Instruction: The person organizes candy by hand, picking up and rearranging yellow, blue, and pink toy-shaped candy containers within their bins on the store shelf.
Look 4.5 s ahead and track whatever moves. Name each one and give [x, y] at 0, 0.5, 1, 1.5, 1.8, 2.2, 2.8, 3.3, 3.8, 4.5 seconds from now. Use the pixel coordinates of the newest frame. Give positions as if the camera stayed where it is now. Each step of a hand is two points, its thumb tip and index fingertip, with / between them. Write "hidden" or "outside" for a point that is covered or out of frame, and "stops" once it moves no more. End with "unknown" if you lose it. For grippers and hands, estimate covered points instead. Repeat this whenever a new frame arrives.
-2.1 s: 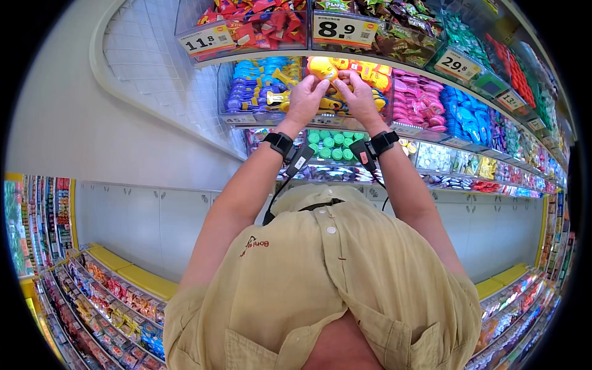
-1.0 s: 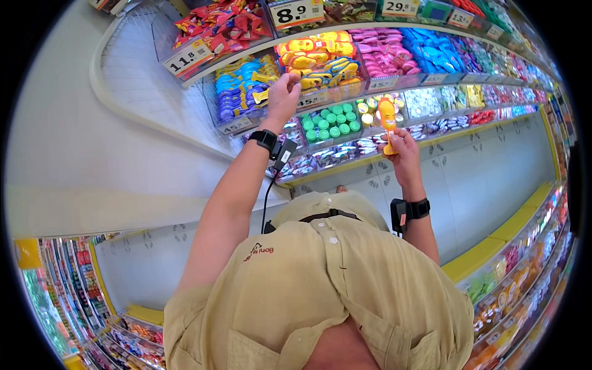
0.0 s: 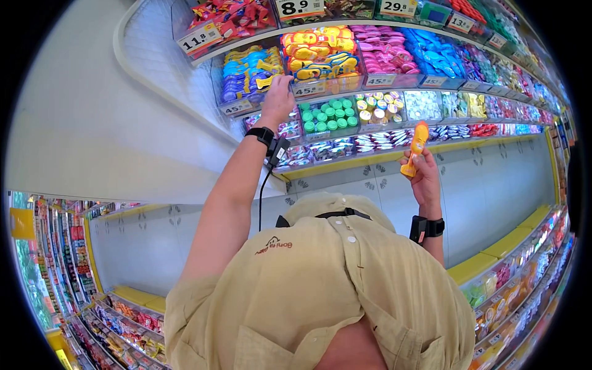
orange-edged yellow emoji candy pack: [416, 148] [424, 152] [419, 160] [416, 159] [417, 158] [407, 151] [366, 119] [358, 98] [316, 54] hidden
left hand: [289, 93]/[292, 78] [285, 98]/[288, 81] [285, 98]/[287, 84] [286, 99]/[287, 84] [286, 99]/[287, 83] [288, 99]/[287, 84] [356, 102]/[359, 101] [340, 88]/[341, 86] [299, 57]/[296, 52] [305, 63]/[297, 53]
right hand: [416, 157]/[415, 146] [428, 156]/[424, 150] [425, 159]/[416, 155] [421, 156]/[413, 152] [421, 153]/[414, 153] [410, 146]/[403, 141] [367, 121]/[363, 120] [370, 101]/[373, 104] [334, 55]/[335, 51] [329, 42]/[331, 40]

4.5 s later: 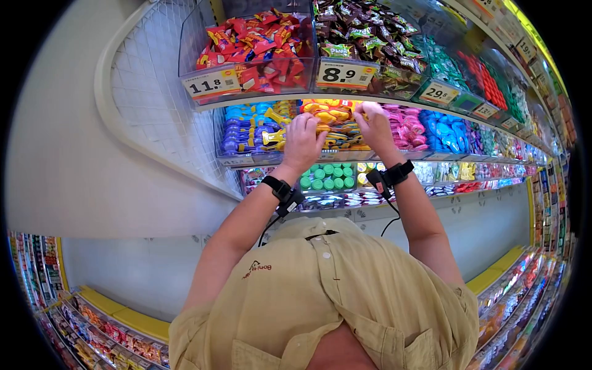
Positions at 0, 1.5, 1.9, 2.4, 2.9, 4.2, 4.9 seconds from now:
left hand: [325, 134]/[319, 120] [330, 129]/[327, 107] [330, 130]/[326, 109] stops
right hand: [356, 114]/[359, 112] [347, 121]/[342, 112] [341, 123]/[333, 106] [355, 115]/[348, 111] [352, 119]/[346, 115] [357, 108]/[356, 103] [374, 111]/[374, 108]

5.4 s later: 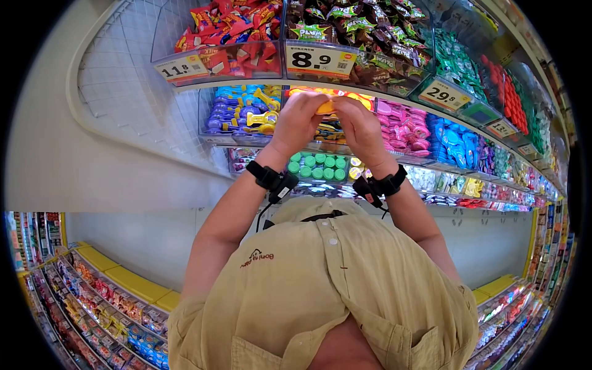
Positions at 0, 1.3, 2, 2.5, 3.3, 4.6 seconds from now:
red-edged yellow emoji candy pack: [327, 107] [330, 99] [355, 114] [348, 120] stops
left hand: [324, 114]/[325, 98] [299, 112]/[297, 96] [349, 120]/[356, 106] [326, 125]/[331, 114] [327, 111]/[331, 102] [322, 101]/[323, 95]
right hand: [339, 116]/[337, 103] [348, 108]/[347, 102] [355, 123]/[357, 103] [357, 128]/[361, 115] [366, 125]/[368, 116] [367, 107]/[369, 104]

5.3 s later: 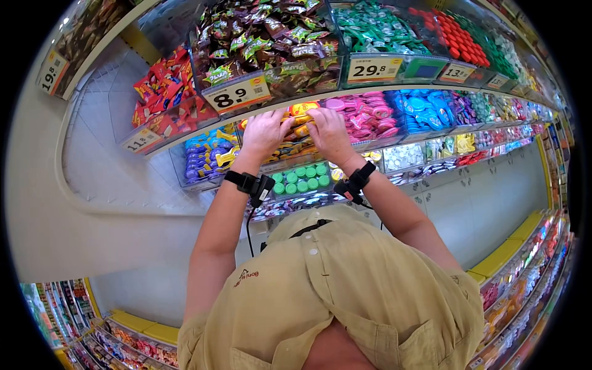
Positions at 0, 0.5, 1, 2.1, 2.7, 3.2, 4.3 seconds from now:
bunch of yellow emoji candy packs with blue and red edges: hidden hidden hidden hidden [308, 126] [263, 160] [254, 185]
left hand: [291, 121]/[284, 109] [292, 121]/[284, 107] [287, 139]/[273, 112] [272, 135]/[262, 119] [272, 134]/[261, 117] [265, 152]/[276, 143] [256, 189]/[267, 173]
right hand: [309, 125]/[310, 112] [298, 119]/[303, 107] [293, 131]/[297, 106] [311, 132]/[301, 109] [314, 131]/[311, 120] [271, 161]/[270, 149] [282, 172]/[281, 163]

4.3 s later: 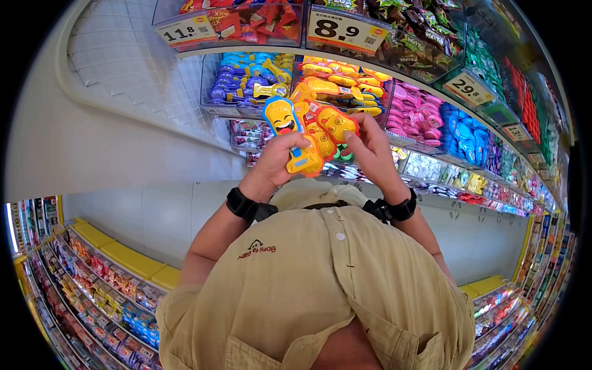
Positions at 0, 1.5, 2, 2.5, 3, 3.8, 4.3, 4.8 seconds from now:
bunch of yellow emoji candy packs with blue and red edges: [303, 134] [260, 153] [252, 147] [276, 143] [309, 161] [331, 192] [302, 180] [272, 172]
orange-edged grinning emoji candy pack: hidden hidden hidden [338, 96] [348, 156] [357, 182] [332, 172] [335, 114]
left hand: [307, 140]/[321, 127] [269, 147]/[278, 141] [261, 141]/[270, 137] [288, 135]/[295, 132] [327, 156]/[332, 148] [342, 185]/[346, 173] [315, 175]/[321, 160] [278, 166]/[287, 158]
right hand: [344, 134]/[343, 123] [331, 84]/[330, 65] [332, 89]/[332, 62] [330, 110]/[336, 81] [346, 157]/[339, 138] [358, 189]/[351, 176] [335, 178]/[328, 163] [349, 125]/[342, 106]

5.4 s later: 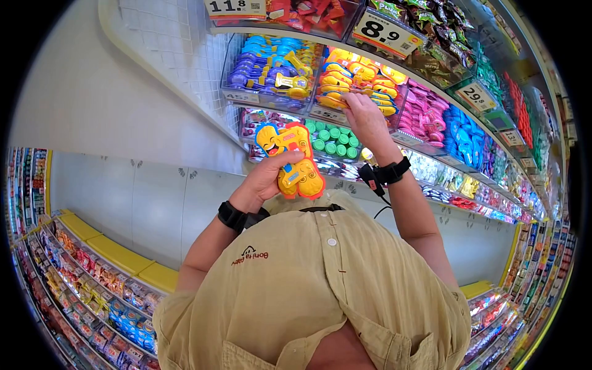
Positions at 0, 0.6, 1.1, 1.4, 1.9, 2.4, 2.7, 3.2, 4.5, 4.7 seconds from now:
bunch of yellow emoji candy packs with blue and red edges: [290, 160] [294, 163] [296, 161] [302, 155] [303, 145] [302, 148] stops
orange-edged grinning emoji candy pack: hidden hidden [371, 95] [352, 122] [349, 139] [390, 115] [376, 117] [376, 116] [382, 118] [382, 118]
left hand: [299, 153]/[305, 148] [303, 156]/[309, 151] [303, 154]/[310, 149] [309, 148]/[315, 137] [312, 141]/[321, 135] [311, 142]/[315, 130] [309, 145]/[313, 136] [308, 147]/[312, 138] [316, 146]/[321, 139] [317, 149]/[321, 141]
right hand: [346, 110]/[346, 99] [343, 115]/[343, 105] [370, 106]/[371, 95] [342, 134]/[342, 115] [346, 146]/[350, 127] [396, 119]/[397, 111] [385, 121]/[388, 112] [390, 119]/[392, 113] [334, 159]/[331, 148] [338, 157]/[334, 144]

